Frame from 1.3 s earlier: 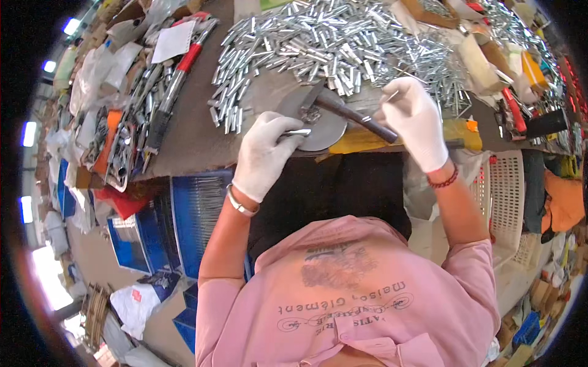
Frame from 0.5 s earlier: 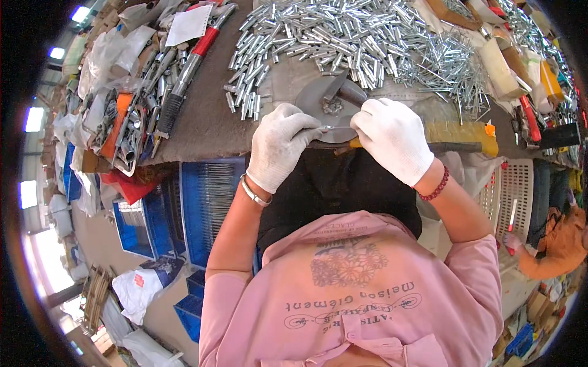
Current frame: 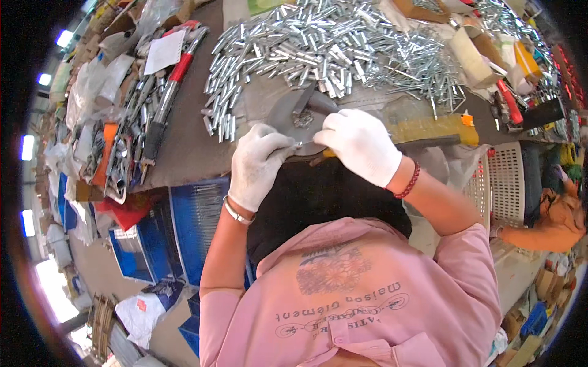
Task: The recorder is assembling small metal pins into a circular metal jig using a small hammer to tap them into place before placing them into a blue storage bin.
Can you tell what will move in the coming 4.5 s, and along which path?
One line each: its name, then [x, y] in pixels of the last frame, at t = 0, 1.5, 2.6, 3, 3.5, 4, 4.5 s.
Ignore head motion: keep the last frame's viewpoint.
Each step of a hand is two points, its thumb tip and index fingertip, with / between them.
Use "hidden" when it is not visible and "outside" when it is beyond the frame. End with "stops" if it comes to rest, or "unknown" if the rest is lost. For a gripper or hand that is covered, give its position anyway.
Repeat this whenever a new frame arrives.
small hammer with dark handle: [322, 105] [322, 105] [330, 120] [326, 111] [329, 107] stops
short silver metal socket: [296, 145] [302, 144] [297, 143] [296, 143] [297, 142] [257, 153] hidden
thin silver metal rod: [308, 143] hidden [326, 140] [323, 138] [315, 166] [282, 187] hidden
left hand: [288, 152]/[288, 146] [294, 154]/[291, 147] [292, 149]/[289, 143] [290, 149]/[288, 143] [288, 161]/[282, 136] [263, 169]/[249, 147] [210, 228]/[204, 229]
right hand: [329, 143]/[324, 142] [313, 139]/[313, 137] [358, 142]/[334, 124] [348, 130]/[333, 107] [324, 183]/[322, 175] [321, 181]/[308, 147] [338, 136]/[327, 111]

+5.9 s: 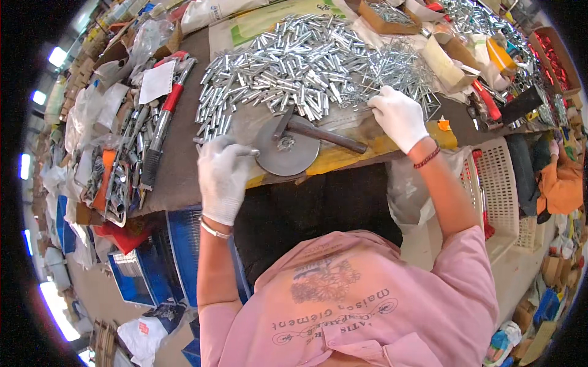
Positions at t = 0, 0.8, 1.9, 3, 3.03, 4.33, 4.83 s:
small hammer with dark handle: [312, 132] [312, 132] [312, 132] [312, 132] [312, 132] [301, 150] [299, 157]
short silver metal socket: [253, 151] [280, 161] [279, 165] [283, 163] [283, 164] [281, 163] [277, 165]
left hand: [246, 159]/[246, 154] [275, 170]/[272, 164] [275, 170]/[273, 165] [279, 168]/[277, 164] [279, 168]/[277, 163] [277, 169]/[273, 165] [274, 168]/[271, 163]
right hand: [377, 107]/[374, 107] [305, 156]/[304, 158] [367, 106]/[365, 105] [292, 153]/[265, 137] [292, 152]/[264, 136] [332, 161]/[308, 148] [327, 167]/[304, 152]

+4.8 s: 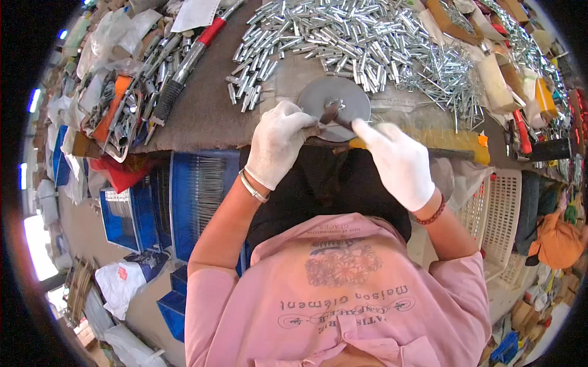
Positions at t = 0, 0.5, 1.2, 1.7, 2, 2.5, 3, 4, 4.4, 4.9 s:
small hammer with dark handle: [347, 123] [355, 92] stops
short silver metal socket: [318, 126] [321, 130] [293, 136] hidden hidden hidden hidden hidden hidden hidden
thin silver metal rod: [343, 134] [338, 142] [311, 168] [227, 209] hidden hidden hidden hidden hidden hidden
thin silver metal rod: hidden hidden hidden hidden hidden hidden [425, 102] [341, 125] [340, 124] [345, 126]
left hand: [313, 128]/[312, 122] [311, 132]/[314, 120] [296, 155]/[280, 130] [214, 204]/[207, 204] [206, 197]/[199, 199] [208, 128]/[200, 125] [244, 100]/[234, 102] [316, 129]/[315, 122] stops
right hand: [373, 143]/[355, 120] [354, 155]/[355, 149] [325, 182]/[319, 158] [371, 120]/[365, 92] [374, 117]/[368, 91] [365, 132]/[355, 111] [433, 114]/[430, 111] [362, 126]/[361, 126] [359, 126]/[358, 128] [367, 115]/[367, 107]

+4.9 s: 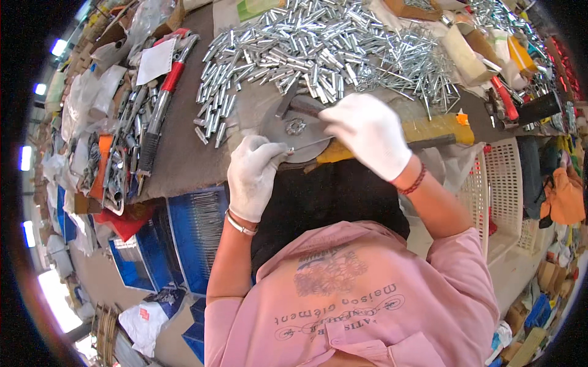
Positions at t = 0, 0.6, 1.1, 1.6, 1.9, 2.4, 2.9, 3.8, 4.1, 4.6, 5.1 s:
small hammer with dark handle: [312, 110] [312, 110] [312, 110] [312, 110] [316, 106] [314, 145] [315, 110] [316, 114] [310, 114] stops
thin silver metal rod: [313, 143] [319, 140] [319, 140] [318, 140] [318, 140] [327, 139] [317, 142] [318, 143] [309, 160] [298, 181] [237, 242]
left hand: [284, 157]/[284, 150] [288, 156]/[288, 149] [289, 156]/[288, 149] [289, 155]/[287, 151] [289, 154]/[286, 150] [286, 153]/[283, 147] [288, 156]/[283, 150] [286, 155]/[284, 148] [281, 154]/[280, 143] [287, 174]/[268, 149] [221, 241]/[217, 241]
right hand: [332, 128]/[330, 120] [372, 90]/[372, 90] [303, 144]/[303, 141] [301, 143]/[302, 143] [337, 121]/[328, 103] [359, 164]/[333, 151] [349, 134]/[333, 108] [348, 130]/[337, 111] [325, 174]/[324, 167] [310, 202]/[303, 188] [353, 127]/[339, 111]

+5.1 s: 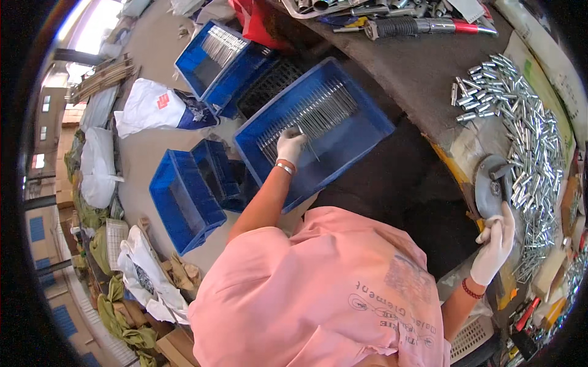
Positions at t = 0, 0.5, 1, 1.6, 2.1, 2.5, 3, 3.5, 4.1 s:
thin silver metal rod: hidden hidden hidden hidden hidden hidden hidden [486, 206] [474, 193]
left hand: [305, 136]/[298, 130] [298, 114]/[289, 111] [367, 66]/[363, 53] [465, 110]/[467, 89] [451, 104]/[453, 92] [443, 111]/[444, 106] [469, 179]/[476, 176] [466, 184]/[470, 178] [461, 182]/[468, 179]
right hand: [498, 222]/[502, 203] [498, 218]/[501, 202] [487, 208]/[487, 193] [488, 203]/[487, 189] [481, 209]/[481, 195] [475, 227]/[481, 218] [519, 227]/[519, 228] [489, 215]/[490, 213] [479, 202]/[480, 202]

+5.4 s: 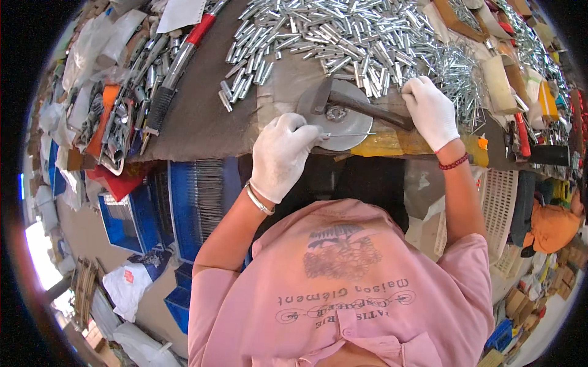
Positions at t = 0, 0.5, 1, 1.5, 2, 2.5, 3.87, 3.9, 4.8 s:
small hammer with dark handle: [355, 106] [355, 106] [355, 106] [357, 109] [352, 132] [352, 104] stops
thin silver metal rod: [354, 135] [353, 135] [352, 135] [351, 134] [344, 143] [338, 151] hidden hidden hidden
left hand: [313, 143]/[316, 136] [314, 141]/[316, 136] [316, 139]/[318, 133] [313, 141]/[314, 136] [312, 143]/[313, 135] [311, 144]/[314, 131] [209, 206]/[201, 207] [208, 204]/[201, 205] [224, 93]/[219, 85]
right hand: [406, 94]/[408, 92] [333, 127]/[315, 101] [334, 133]/[306, 113] [376, 127]/[366, 104] [375, 153]/[360, 130] [352, 165]/[357, 160] [370, 132]/[359, 116] [371, 132]/[361, 116] [378, 154]/[366, 142]

